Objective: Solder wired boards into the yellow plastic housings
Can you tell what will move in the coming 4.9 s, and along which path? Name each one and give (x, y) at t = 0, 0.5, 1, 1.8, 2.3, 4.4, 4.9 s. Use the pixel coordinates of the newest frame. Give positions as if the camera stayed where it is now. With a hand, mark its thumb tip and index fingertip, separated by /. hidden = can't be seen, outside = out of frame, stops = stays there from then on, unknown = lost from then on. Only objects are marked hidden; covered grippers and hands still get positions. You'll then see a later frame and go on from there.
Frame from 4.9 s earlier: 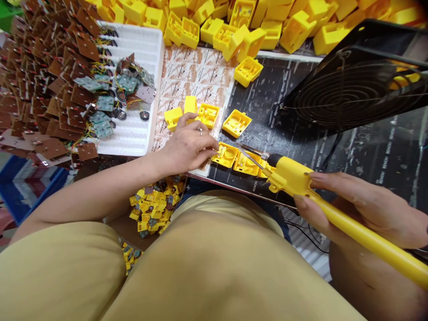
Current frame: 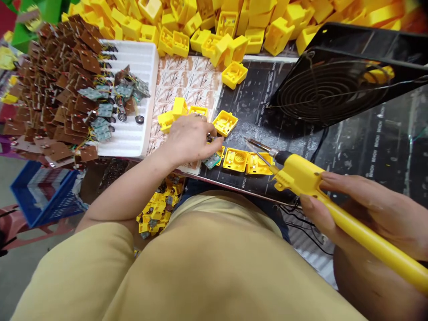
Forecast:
yellow soldering gun: (301, 177) (307, 185) (313, 190) (323, 197) (324, 165) hidden (279, 183)
yellow plastic housing: (235, 160) (235, 160) (235, 160) (235, 160) (235, 160) (216, 158) (214, 158)
left hand: (217, 138)/(210, 140) (223, 150)/(225, 151) (221, 160)/(219, 164) (221, 159)/(221, 163) (224, 161)/(226, 160) (219, 149)/(220, 153) (224, 145)/(224, 148)
right hand: (303, 198)/(311, 175) (303, 204)/(319, 180) unknown

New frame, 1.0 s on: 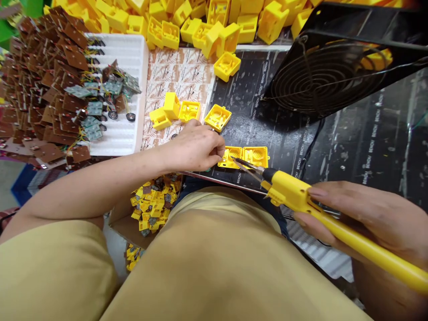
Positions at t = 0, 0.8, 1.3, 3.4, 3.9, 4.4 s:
yellow soldering gun: (306, 183) (316, 190) (317, 157) hidden (272, 177) (287, 176)
yellow plastic housing: (231, 158) (231, 158) (231, 158) (210, 154) stops
left hand: (215, 155)/(213, 160) (215, 155)/(215, 159) (218, 157)/(220, 155) (213, 144)/(215, 148) (218, 140)/(218, 144) (217, 141)/(218, 145)

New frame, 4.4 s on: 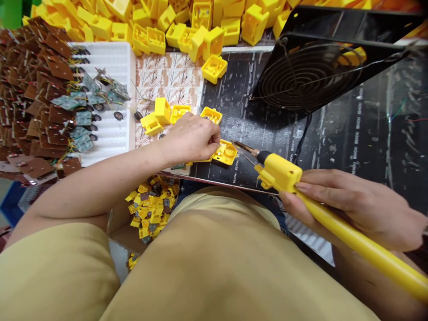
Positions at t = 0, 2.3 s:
yellow plastic housing: (211, 116) (218, 133)
left hand: (211, 143)/(212, 147) (211, 122)/(231, 123)

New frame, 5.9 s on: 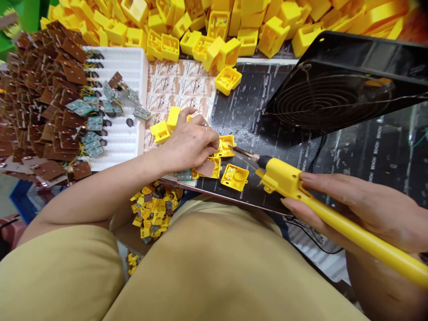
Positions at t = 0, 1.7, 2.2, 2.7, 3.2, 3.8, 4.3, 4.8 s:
yellow soldering gun: (284, 180) hidden hidden (315, 163) (196, 117) (195, 109) (250, 142) (255, 146)
yellow plastic housing: (235, 177) (235, 177) (235, 177) (229, 198) (142, 177) hidden hidden hidden
yellow plastic housing: (225, 145) (229, 146) (229, 146) (229, 166) (126, 135) hidden hidden hidden
yellow plastic housing: (178, 141) (178, 141) (178, 141) (178, 141) (171, 148) (169, 154) (200, 182) (220, 181)
yellow plastic housing: (175, 117) (175, 117) (175, 117) (175, 117) (175, 117) (175, 117) (175, 117) (195, 114)
left hand: (211, 146)/(213, 151) (219, 144)/(217, 145) (218, 125)/(212, 129) (219, 193)/(238, 183) (133, 152)/(145, 144) (150, 199)/(161, 161) (142, 197)/(155, 178) (192, 129)/(196, 105)

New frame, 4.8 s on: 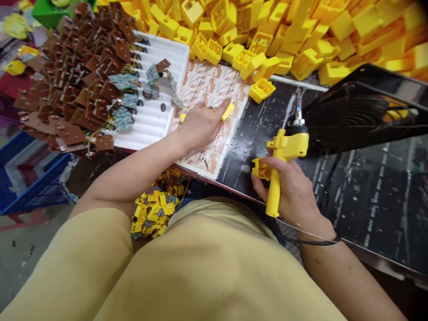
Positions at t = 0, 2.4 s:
yellow soldering gun: (288, 147) (333, 167)
yellow plastic housing: (262, 169) (289, 182)
yellow plastic housing: (227, 111) (265, 173)
yellow plastic housing: (185, 118) (238, 164)
left hand: (221, 124)/(228, 104) (186, 103)/(183, 109)
right hand: (253, 174)/(260, 160) (294, 190)/(294, 173)

